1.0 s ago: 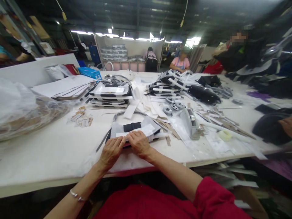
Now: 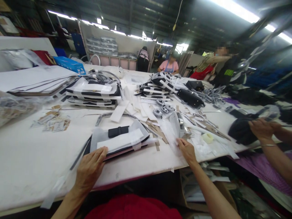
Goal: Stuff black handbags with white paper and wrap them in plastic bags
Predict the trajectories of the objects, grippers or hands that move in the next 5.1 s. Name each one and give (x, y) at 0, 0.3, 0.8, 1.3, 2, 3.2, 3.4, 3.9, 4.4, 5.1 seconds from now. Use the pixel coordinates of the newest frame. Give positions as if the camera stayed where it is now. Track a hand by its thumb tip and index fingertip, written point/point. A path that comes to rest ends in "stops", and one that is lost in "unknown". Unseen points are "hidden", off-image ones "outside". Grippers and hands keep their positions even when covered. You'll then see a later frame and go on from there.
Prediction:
black handbag with white padding: (120, 137) (119, 137) (119, 139) (119, 139) (118, 139) (119, 138) (119, 138) (120, 139) (114, 131) (106, 126)
translucent wrapping strip: (172, 134) (173, 135) (172, 138) (175, 138) (173, 140) hidden hidden hidden (97, 202) (112, 178)
left hand: (102, 157)/(109, 149) (103, 157)/(108, 149) (103, 157)/(109, 149) (103, 157)/(109, 149) (102, 157)/(108, 150) (103, 157)/(108, 149) (103, 157)/(108, 149) (102, 159)/(107, 149) (94, 156)/(90, 146) (89, 155)/(80, 148)
right hand: (178, 139)/(176, 140) (182, 142)/(182, 139) (177, 148)/(177, 147) (181, 144)/(180, 146) (184, 148)/(183, 147) (209, 136)/(209, 137) (203, 133)/(203, 134) (159, 156)/(160, 154) (111, 184)/(111, 187) (136, 138)/(135, 135)

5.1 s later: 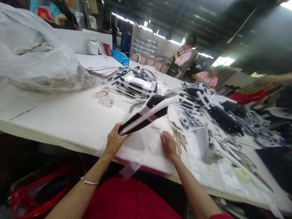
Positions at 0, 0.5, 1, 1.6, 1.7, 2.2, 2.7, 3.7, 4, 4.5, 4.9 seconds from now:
black handbag with white padding: (145, 115) (143, 114) (147, 129) (148, 129) (148, 131) (147, 129) (151, 127) (156, 128) stops
translucent wrapping strip: (141, 158) (130, 155) (138, 160) stops
left hand: (128, 132)/(124, 124) (128, 132)/(123, 124) (128, 139)/(134, 133) (135, 140)/(138, 136) (135, 140)/(138, 136) (138, 138)/(140, 135) (137, 140)/(140, 137) (142, 140)/(147, 135) (142, 139)/(147, 135) (141, 138)/(143, 130) (139, 138)/(144, 134)
right hand: (161, 136)/(160, 133) (133, 135)/(132, 130) (166, 135)/(166, 130) (148, 119)/(145, 114) (144, 120)/(142, 116) (140, 111)/(139, 111) (136, 136)/(131, 133) (150, 152)/(148, 153) (148, 133)/(146, 127) (146, 138)/(145, 140) (144, 140)/(144, 142)

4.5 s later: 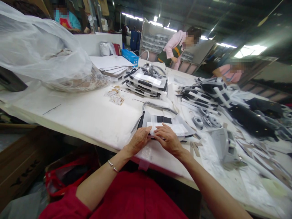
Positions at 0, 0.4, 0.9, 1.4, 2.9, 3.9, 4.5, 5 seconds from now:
translucent wrapping strip: (146, 156) (146, 156) (146, 156) (146, 156) (155, 135) (153, 121) (164, 125) (177, 125)
left hand: (150, 136)/(152, 128) (149, 135)/(153, 131) (149, 136)/(153, 130) (150, 134)/(153, 132) (150, 143)/(152, 138) (156, 136)/(155, 133) (155, 138)/(156, 132) (156, 138)/(157, 131)
right hand: (155, 136)/(154, 137) (154, 138)/(153, 140) (151, 133)/(152, 133) (150, 132)/(153, 132) (157, 133)/(151, 132) (153, 124)/(153, 125) (189, 119)/(187, 116) (247, 154)/(244, 159)

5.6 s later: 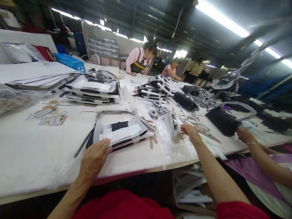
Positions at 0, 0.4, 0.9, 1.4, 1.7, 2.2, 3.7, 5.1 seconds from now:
black handbag with white padding: (120, 131) (120, 131) (118, 133) (115, 133) (115, 132) (118, 135) (116, 148) (117, 147)
translucent wrapping strip: (107, 131) (107, 132) (103, 135) (100, 137) (100, 135) (103, 136) (97, 148) (93, 163)
piece of clear tape: (180, 128) (181, 139) (144, 127) (105, 134) (99, 116) (108, 132) hidden hidden
left hand: (110, 148)/(110, 140) (110, 148)/(111, 140) (109, 149)/(111, 141) (110, 149)/(110, 142) (110, 149)/(109, 141) (110, 149)/(110, 141) (102, 170)/(101, 153) (33, 125)/(32, 125)
right hand: (181, 126)/(182, 127) (181, 138)/(183, 140) (145, 127)/(147, 129) (107, 136)/(107, 133) (104, 119)/(103, 117) (107, 129)/(108, 129) (134, 135)/(135, 124) (129, 155)/(123, 151)

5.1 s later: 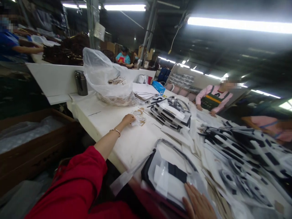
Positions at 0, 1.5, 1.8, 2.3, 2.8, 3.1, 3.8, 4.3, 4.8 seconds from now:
paper hang tag with string: (135, 122) (164, 179) (155, 191) (141, 200) outside (185, 182) (177, 167) (167, 156) (152, 145)
left hand: (136, 118)/(134, 117) (176, 184)/(169, 174) (166, 204)/(161, 186) (145, 205)/(145, 189) outside/(150, 215) (148, 147)/(150, 147) (157, 148)/(158, 149) (155, 145)/(154, 147) (155, 138)/(155, 141)
right hand: (185, 206)/(179, 192) (178, 202)/(170, 194) outside/(163, 209) outside outside (174, 158)/(172, 155) (159, 151)/(158, 150) (166, 160)/(165, 155) (156, 145)/(155, 145)

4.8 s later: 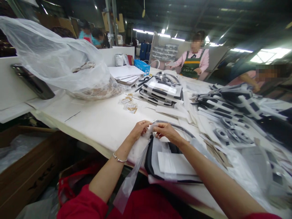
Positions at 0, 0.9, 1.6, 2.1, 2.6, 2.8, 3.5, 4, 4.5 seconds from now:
black handbag with white padding: (173, 158) (173, 159) (173, 160) (176, 160) (177, 157) (180, 160) (182, 163) (183, 166) (182, 166)
paper hang tag with string: (150, 130) (148, 131) (131, 139) (143, 150) (147, 145) (148, 143) (153, 137) stops
coiled wrapped strap: hidden hidden hidden (226, 135) (226, 135) (226, 135) (223, 133) (221, 126) (165, 130)
left hand: (150, 123)/(152, 125) (151, 131)/(149, 125) (132, 140)/(135, 140) (138, 150)/(138, 145) (154, 140)/(152, 129) (155, 137)/(153, 132) (161, 121)/(162, 117) (161, 123)/(161, 125) (163, 122)/(160, 125)
right hand: (153, 129)/(152, 129) (150, 129)/(150, 127) (157, 138)/(154, 133) (175, 133)/(172, 130) (184, 144)/(184, 143) (188, 149)/(189, 148) (226, 133)/(230, 140) (223, 128)/(224, 130) (167, 127)/(166, 127)

